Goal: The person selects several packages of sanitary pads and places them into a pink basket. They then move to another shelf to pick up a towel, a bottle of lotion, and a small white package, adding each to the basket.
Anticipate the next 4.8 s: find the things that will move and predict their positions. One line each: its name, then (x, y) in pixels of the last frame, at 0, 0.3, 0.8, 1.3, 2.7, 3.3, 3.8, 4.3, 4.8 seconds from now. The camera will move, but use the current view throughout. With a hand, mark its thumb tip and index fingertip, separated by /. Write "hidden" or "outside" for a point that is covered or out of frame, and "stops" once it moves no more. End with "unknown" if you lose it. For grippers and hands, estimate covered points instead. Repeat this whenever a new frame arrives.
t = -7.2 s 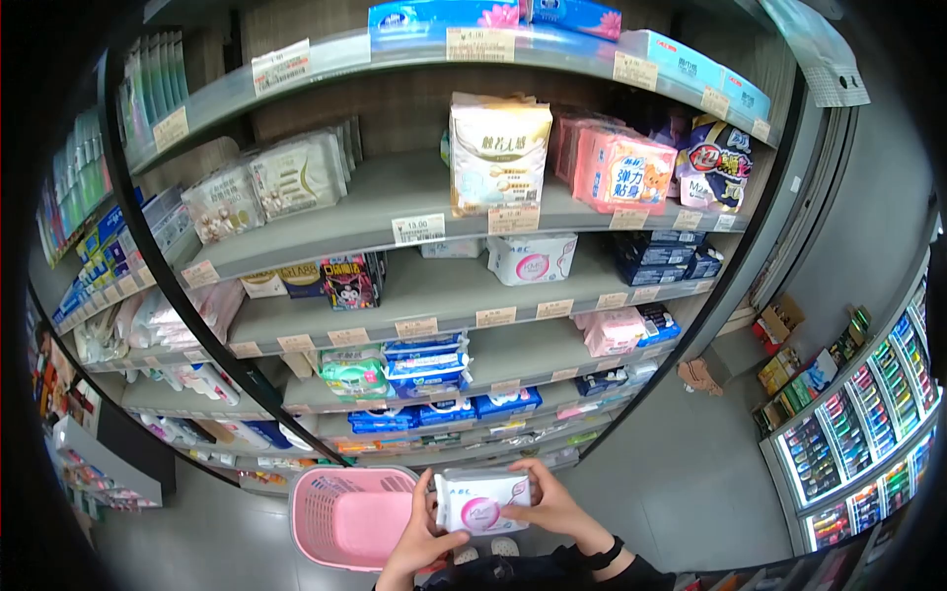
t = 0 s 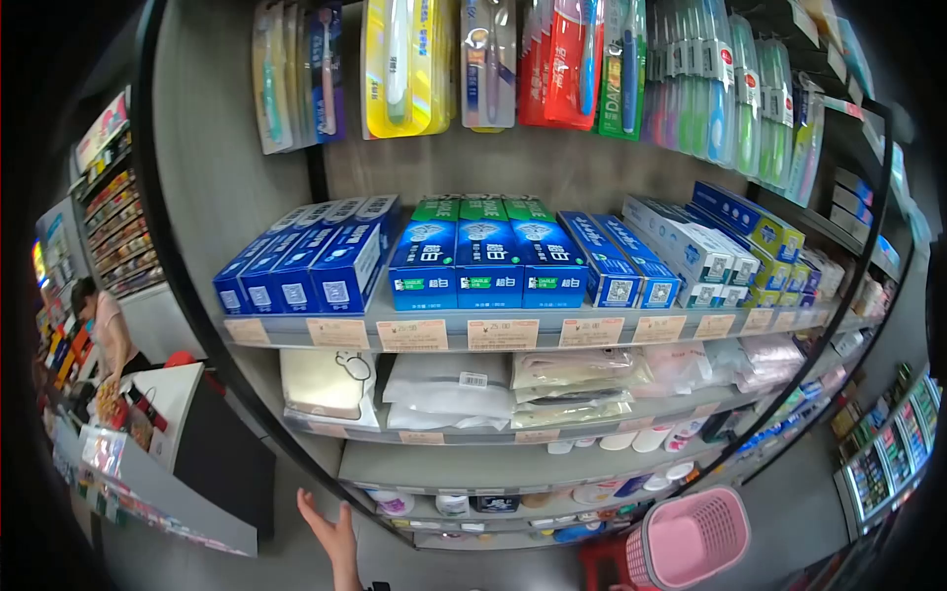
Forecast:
bunch of pastel towels in clear bags: (571, 384) (571, 384) (571, 384) (571, 384) (594, 407) (597, 426) (745, 519) (697, 522) (665, 543)
left hand: (344, 509)/(303, 489) (314, 449)/(282, 440) (315, 447)/(296, 436) (316, 449)/(297, 437) (316, 448)/(303, 439) (313, 447)/(302, 441) (307, 443)/(295, 439) (300, 445)/(288, 440) (298, 444)/(288, 438)
right hand: outside (602, 584)/(610, 578) (602, 472)/(614, 447) (581, 403)/(581, 389) (604, 444)/(618, 415) (632, 462)/(648, 453) (749, 555)/(774, 550) (702, 536)/(726, 527) (659, 552)/(681, 544)

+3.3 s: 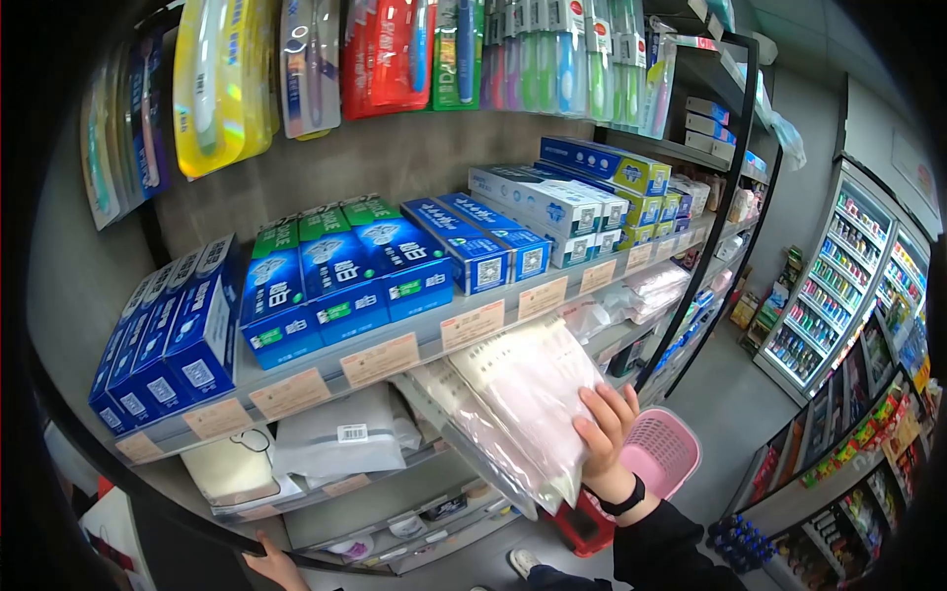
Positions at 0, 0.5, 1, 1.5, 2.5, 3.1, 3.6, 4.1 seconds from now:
bunch of pastel towels in clear bags: (511, 409) (692, 435) (643, 451) (620, 477) hidden hidden hidden hidden
white lotion bottle with blue label: hidden hidden hidden hidden (600, 412) (596, 417) (606, 422) (639, 457)
left hand: (256, 530)/(243, 528) (249, 529)/(236, 528) (243, 532)/(232, 531) (242, 532)/(230, 530) (249, 532)/(238, 532) (247, 533)/(234, 533) (245, 534)/(234, 534) (235, 537)/(229, 538)
right hand: (562, 431)/(575, 419) (713, 463)/(735, 449) (655, 459)/(674, 444) (620, 487)/(636, 472) (597, 424)/(606, 419) (598, 397)/(594, 405) (610, 423)/(616, 427) (658, 470)/(654, 466)

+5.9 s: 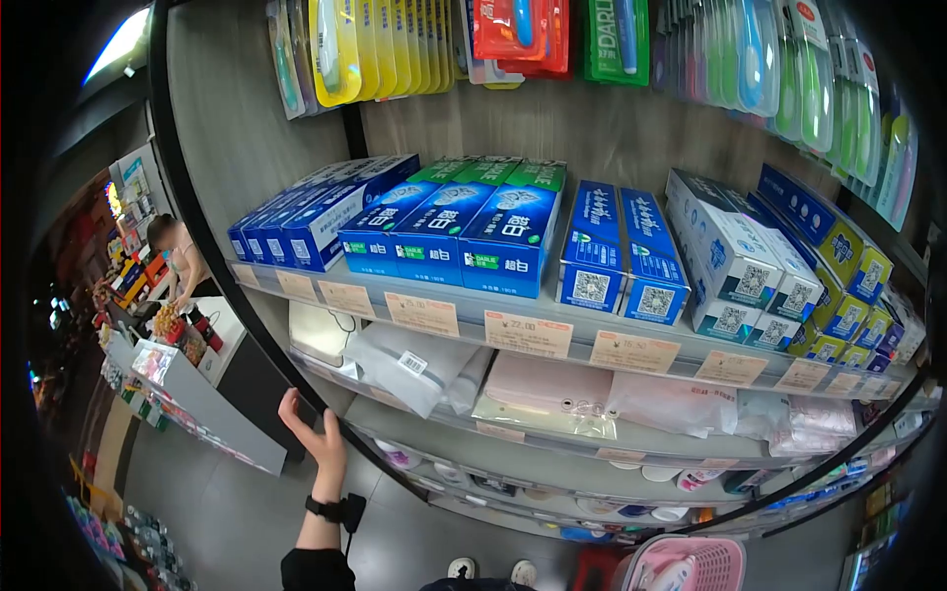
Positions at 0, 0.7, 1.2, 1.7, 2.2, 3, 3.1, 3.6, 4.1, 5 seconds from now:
gray towel in frosted bag: (407, 363) (380, 444) (510, 554) (670, 588) (687, 581) stops
pink towels in glossy clear bags: (811, 424) (811, 424) (811, 424) (811, 424) (811, 424) (809, 425) (811, 423) (820, 423) (823, 445) outside
left hand: (336, 414)/(300, 389) (350, 487)/(321, 475) (496, 573)/(496, 554) (491, 502)/(496, 495) (487, 449)/(492, 431) (487, 447)/(489, 424) (486, 446)/(488, 424) (485, 446)/(482, 420) (486, 446)/(488, 426) (486, 445)/(492, 428)
right hand: outside (619, 557)/(622, 549) (558, 568)/(550, 540) outside (727, 538)/(749, 527) (802, 450)/(829, 403) (806, 445)/(830, 399) (821, 447)/(826, 423) (816, 483)/(825, 455) outside

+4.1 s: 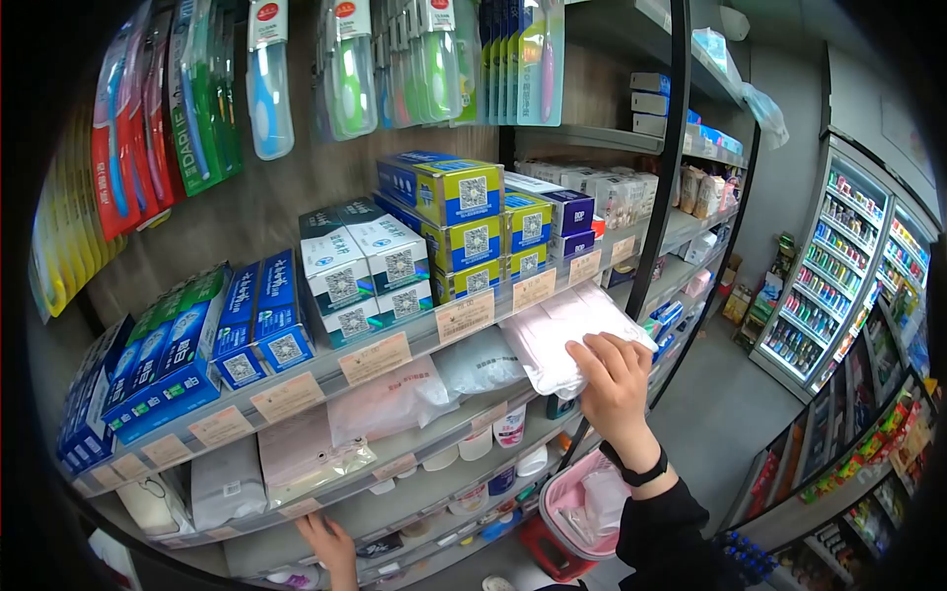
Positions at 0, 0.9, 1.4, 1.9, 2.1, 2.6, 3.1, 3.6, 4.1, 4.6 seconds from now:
pink towels in glossy clear bags: (574, 337) (632, 497) (614, 478) (563, 485) (563, 485) (563, 485) (563, 485) (563, 485) (563, 485) hidden
pink and blue towels in frosted bags: (420, 387) (420, 387) (420, 387) (420, 387) (420, 387) (504, 426) (636, 451) (619, 475) (598, 466) (598, 466)
right hand: (593, 368)/(574, 346) (678, 525)/(681, 502) (638, 498)/(644, 475) (526, 404)/(536, 373) (470, 400)/(435, 384) (591, 414)/(602, 401) (693, 437)/(688, 429) (612, 512)/(613, 506) (560, 489)/(560, 482) (524, 493)/(522, 486)

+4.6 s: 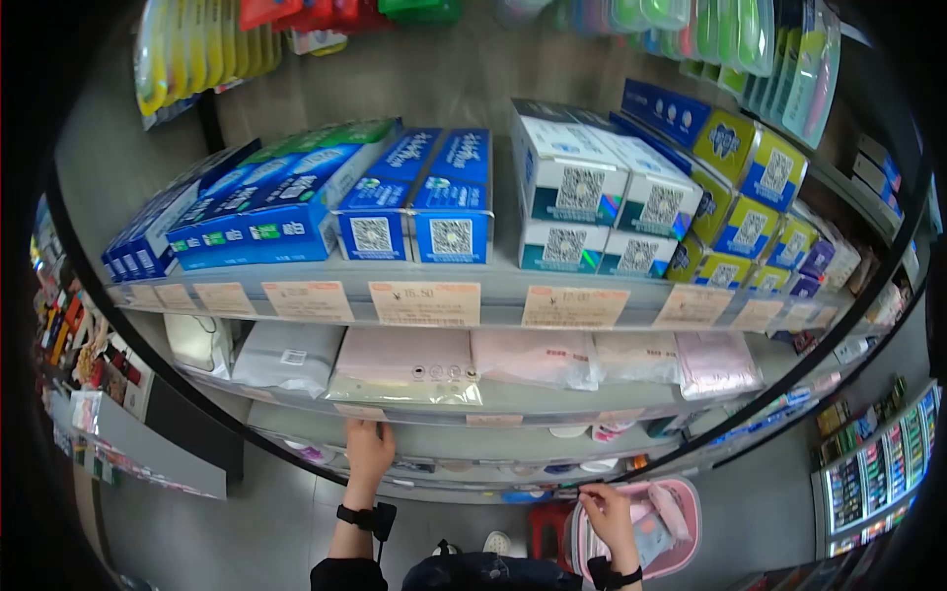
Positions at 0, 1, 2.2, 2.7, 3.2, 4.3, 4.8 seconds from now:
bunch of white cat-print packages: (200, 344) (200, 344) (200, 344) (198, 341) (237, 344) (258, 436) (522, 554)
left hand: (383, 425)/(378, 411) (386, 427)/(381, 408) (216, 397)/(189, 381) stops
right hand: (584, 497)/(586, 489) (541, 519)/(541, 510) (187, 375)/(197, 335) (185, 316)/(208, 301) (242, 293)/(245, 287) (218, 458)/(264, 425) unknown

